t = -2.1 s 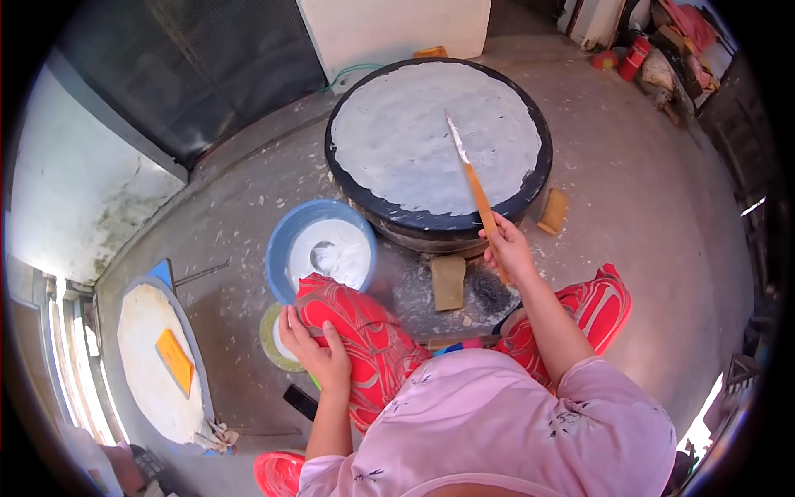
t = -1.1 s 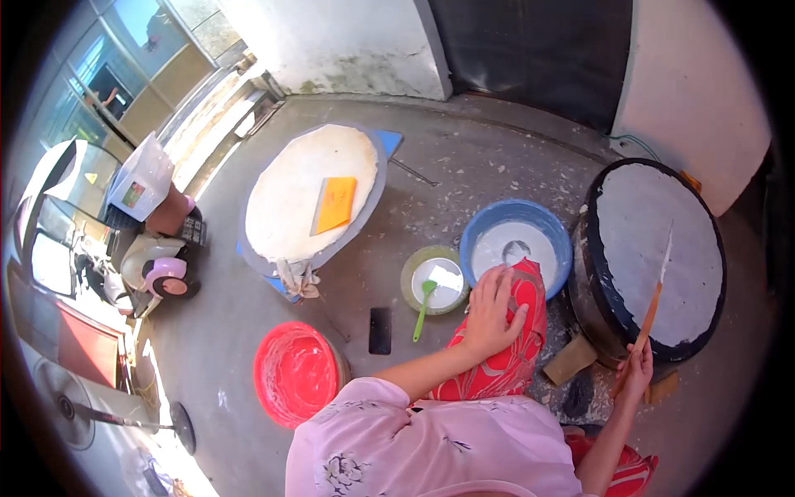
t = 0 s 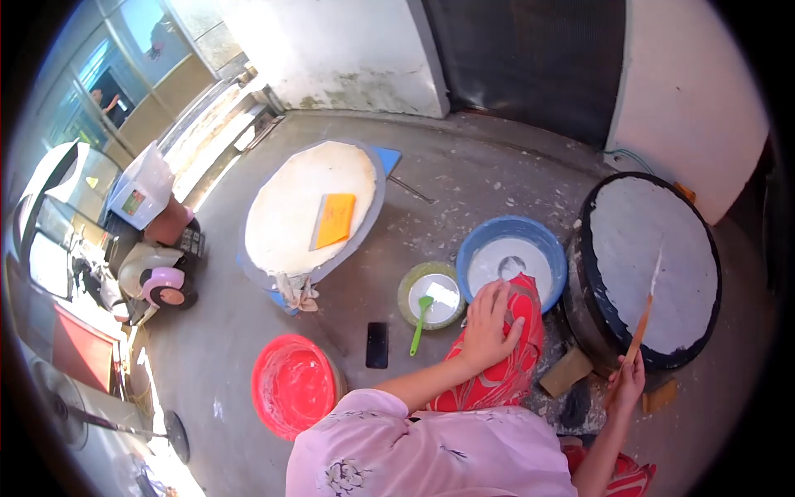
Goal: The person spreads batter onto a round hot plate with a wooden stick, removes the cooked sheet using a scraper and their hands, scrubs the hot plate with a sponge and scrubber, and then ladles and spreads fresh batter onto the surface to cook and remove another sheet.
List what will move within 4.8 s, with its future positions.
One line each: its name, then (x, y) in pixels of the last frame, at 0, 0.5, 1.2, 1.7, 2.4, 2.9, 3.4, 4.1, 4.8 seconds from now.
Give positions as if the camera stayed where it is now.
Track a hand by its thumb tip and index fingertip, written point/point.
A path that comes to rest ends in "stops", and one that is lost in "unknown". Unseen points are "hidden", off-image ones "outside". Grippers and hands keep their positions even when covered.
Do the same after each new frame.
long wooden spreading stick: (643, 323) (658, 343) (663, 339) (629, 345) (652, 363) (602, 299) (542, 285) (535, 283) (535, 283)
yellow plastic scraper: (333, 220) (333, 220) (333, 220) (333, 220) (333, 220) (333, 220) (333, 220) (336, 217) (360, 184)
left hand: (517, 320)/(507, 283) (519, 321)/(514, 288) (522, 322)/(517, 289) (523, 321)/(517, 289) (523, 321)/(517, 289) (516, 319)/(510, 287) (505, 317)/(498, 282) (352, 236)/(342, 229) (348, 198)/(344, 197)
right hand: (629, 359)/(637, 347) (642, 376)/(650, 366) (644, 379)/(651, 369) (622, 398)/(628, 384) (616, 403)/(626, 392) (598, 370)/(607, 348) (541, 330)/(551, 314) (555, 396)/(557, 389) (564, 368)/(568, 356)

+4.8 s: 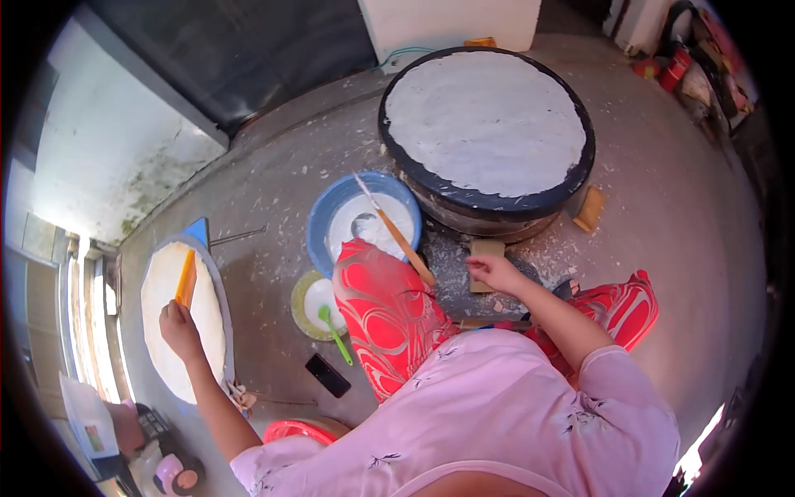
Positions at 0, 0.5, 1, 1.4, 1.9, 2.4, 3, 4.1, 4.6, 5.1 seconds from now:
yellow plastic scraper: (186, 280) (456, 227) (602, 155) (586, 93) (530, 47) (435, 24) (533, 50) (486, 201) (608, 158) (503, 244)
left hand: (181, 305)/(179, 306) (414, 252)/(421, 225) (367, 260)/(352, 234) (392, 233)/(371, 215) (405, 198)/(385, 189) (393, 204)/(373, 196) (384, 210)/(370, 206) (372, 255)/(357, 240) (363, 269)/(347, 250) (378, 257)/(365, 235)
right hand: (471, 273)/(467, 260) (474, 232)/(471, 209) (610, 154)/(625, 146) (589, 92)/(601, 81) (537, 48)/(538, 33) (456, 20)/(447, 9) (537, 44)/(541, 35) (496, 222)/(494, 222) (610, 161)/(619, 158) (514, 257)/(519, 235)

